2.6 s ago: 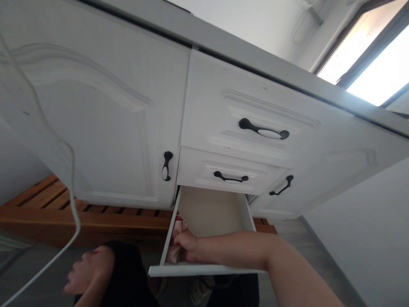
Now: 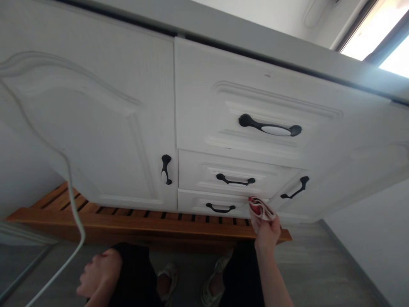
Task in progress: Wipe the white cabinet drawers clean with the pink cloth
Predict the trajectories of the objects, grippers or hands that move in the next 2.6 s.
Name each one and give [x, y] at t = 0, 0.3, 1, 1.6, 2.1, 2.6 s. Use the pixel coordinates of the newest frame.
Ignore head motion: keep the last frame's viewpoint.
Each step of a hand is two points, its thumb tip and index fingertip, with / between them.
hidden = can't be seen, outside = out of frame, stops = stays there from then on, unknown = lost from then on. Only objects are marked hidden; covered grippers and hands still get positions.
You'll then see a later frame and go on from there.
pink and white cloth: [261, 209] [262, 201] [169, 197] [197, 207] [243, 213] [214, 217]
right hand: [260, 211]/[265, 204] [255, 204]/[265, 197] [164, 205]/[157, 197] [195, 211]/[189, 206] [248, 215]/[239, 208] [218, 218]/[211, 213]

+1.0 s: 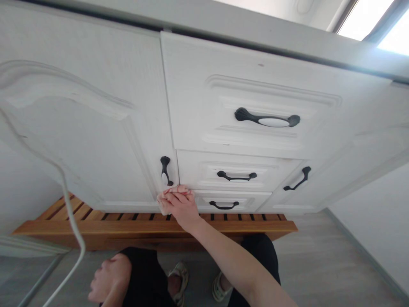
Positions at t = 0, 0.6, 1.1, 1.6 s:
pink and white cloth: [171, 199] [200, 206] [247, 209] [218, 214]
right hand: [167, 207]/[160, 199] [199, 210]/[193, 206] [252, 210]/[243, 204] [222, 215]/[215, 211]

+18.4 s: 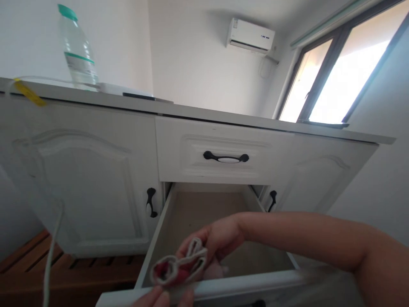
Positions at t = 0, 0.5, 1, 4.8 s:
pink and white cloth: [182, 266] [389, 303] [284, 234] [186, 200]
white drawer with black handle: [217, 247] [217, 247] [215, 229] [215, 200]
right hand: [201, 277]/[179, 265] [367, 288]/outside [287, 245]/[293, 225] [193, 198]/[184, 193]

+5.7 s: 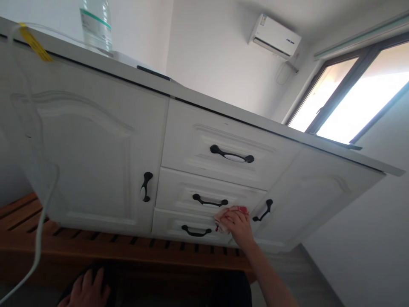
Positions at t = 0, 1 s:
pink and white cloth: [228, 217] [239, 303]
right hand: [225, 219]/[220, 219] [239, 297]/[238, 287]

